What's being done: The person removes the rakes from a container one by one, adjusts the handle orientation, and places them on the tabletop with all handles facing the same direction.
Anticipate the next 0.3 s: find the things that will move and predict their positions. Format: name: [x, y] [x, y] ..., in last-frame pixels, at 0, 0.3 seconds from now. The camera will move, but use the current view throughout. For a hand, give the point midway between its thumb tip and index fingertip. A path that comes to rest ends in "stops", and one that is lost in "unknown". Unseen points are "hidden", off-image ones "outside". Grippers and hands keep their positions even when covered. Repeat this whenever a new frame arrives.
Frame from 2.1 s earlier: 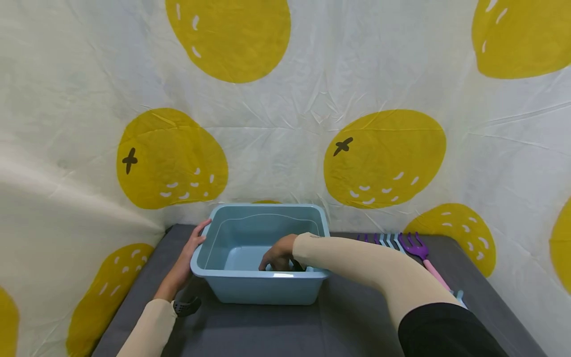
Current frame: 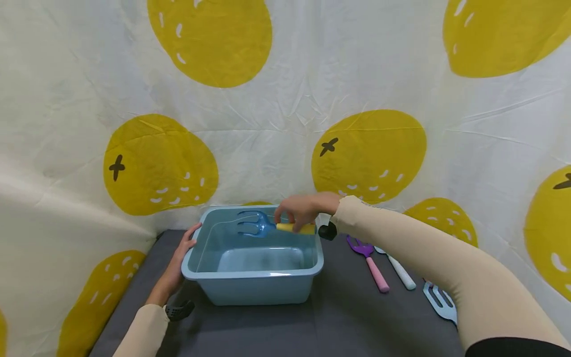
blue rake with yellow handle: [276, 226] [301, 219]
right hand: [290, 229] [315, 224]

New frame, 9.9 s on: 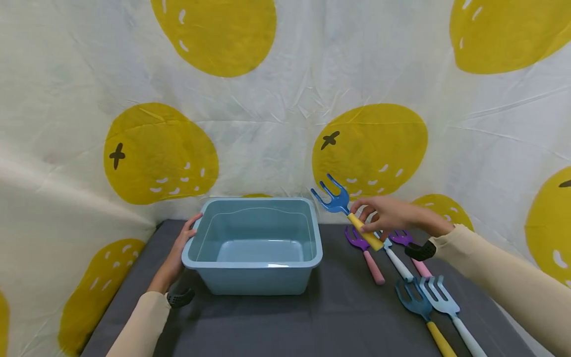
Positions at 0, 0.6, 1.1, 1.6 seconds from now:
blue rake with yellow handle: [349, 214] [376, 257] [390, 300] [397, 324]
right hand: [362, 225] [388, 268] [400, 311] [408, 337]

